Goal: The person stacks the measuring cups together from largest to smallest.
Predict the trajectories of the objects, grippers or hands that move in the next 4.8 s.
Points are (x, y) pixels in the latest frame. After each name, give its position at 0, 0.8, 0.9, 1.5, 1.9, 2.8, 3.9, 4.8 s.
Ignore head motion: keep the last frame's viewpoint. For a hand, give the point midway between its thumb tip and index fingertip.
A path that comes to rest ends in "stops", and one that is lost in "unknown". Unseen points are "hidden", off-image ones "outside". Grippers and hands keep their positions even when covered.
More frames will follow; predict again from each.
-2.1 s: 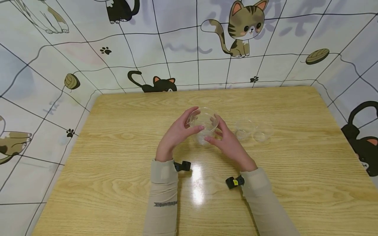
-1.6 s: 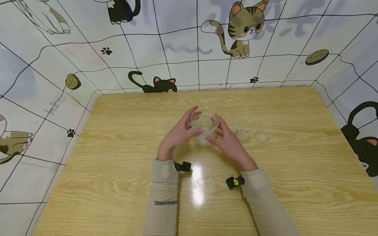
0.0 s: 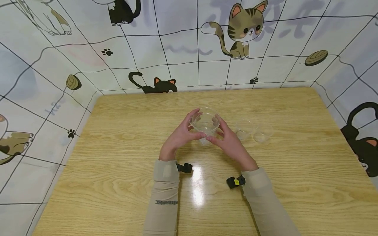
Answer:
right hand: (214, 125) (217, 123) (217, 123) (217, 123) (219, 122) (244, 111) (250, 115) (242, 123)

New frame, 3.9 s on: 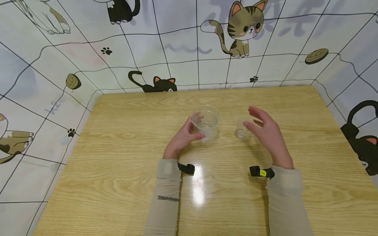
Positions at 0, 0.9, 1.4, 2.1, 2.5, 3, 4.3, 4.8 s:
small clear measuring cup: (243, 129) (243, 128) (239, 129) (235, 129) (233, 128) stops
right hand: (249, 114) (242, 121) (239, 122) (235, 121) stops

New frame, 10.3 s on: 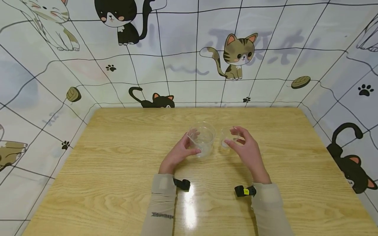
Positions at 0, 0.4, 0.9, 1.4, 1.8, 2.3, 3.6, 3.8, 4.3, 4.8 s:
small clear measuring cup: (229, 137) (226, 137) (225, 137) (225, 135) (226, 135) (226, 135) (226, 125) (224, 126) (220, 126) (218, 126)
right hand: (232, 133) (229, 133) (228, 133) (228, 132) (229, 132) (229, 131) (228, 122) (225, 123) (222, 123) (220, 123)

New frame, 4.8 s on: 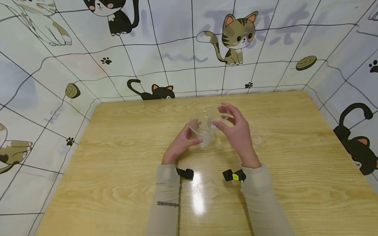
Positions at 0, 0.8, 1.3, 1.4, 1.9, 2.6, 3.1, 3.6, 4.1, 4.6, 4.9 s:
small clear measuring cup: (217, 116) (213, 117) (213, 117) (213, 117) (211, 117) (209, 118) (207, 118) (207, 120) stops
right hand: (219, 112) (215, 113) (216, 113) (216, 113) (214, 113) (211, 115) (210, 116) (209, 117) stops

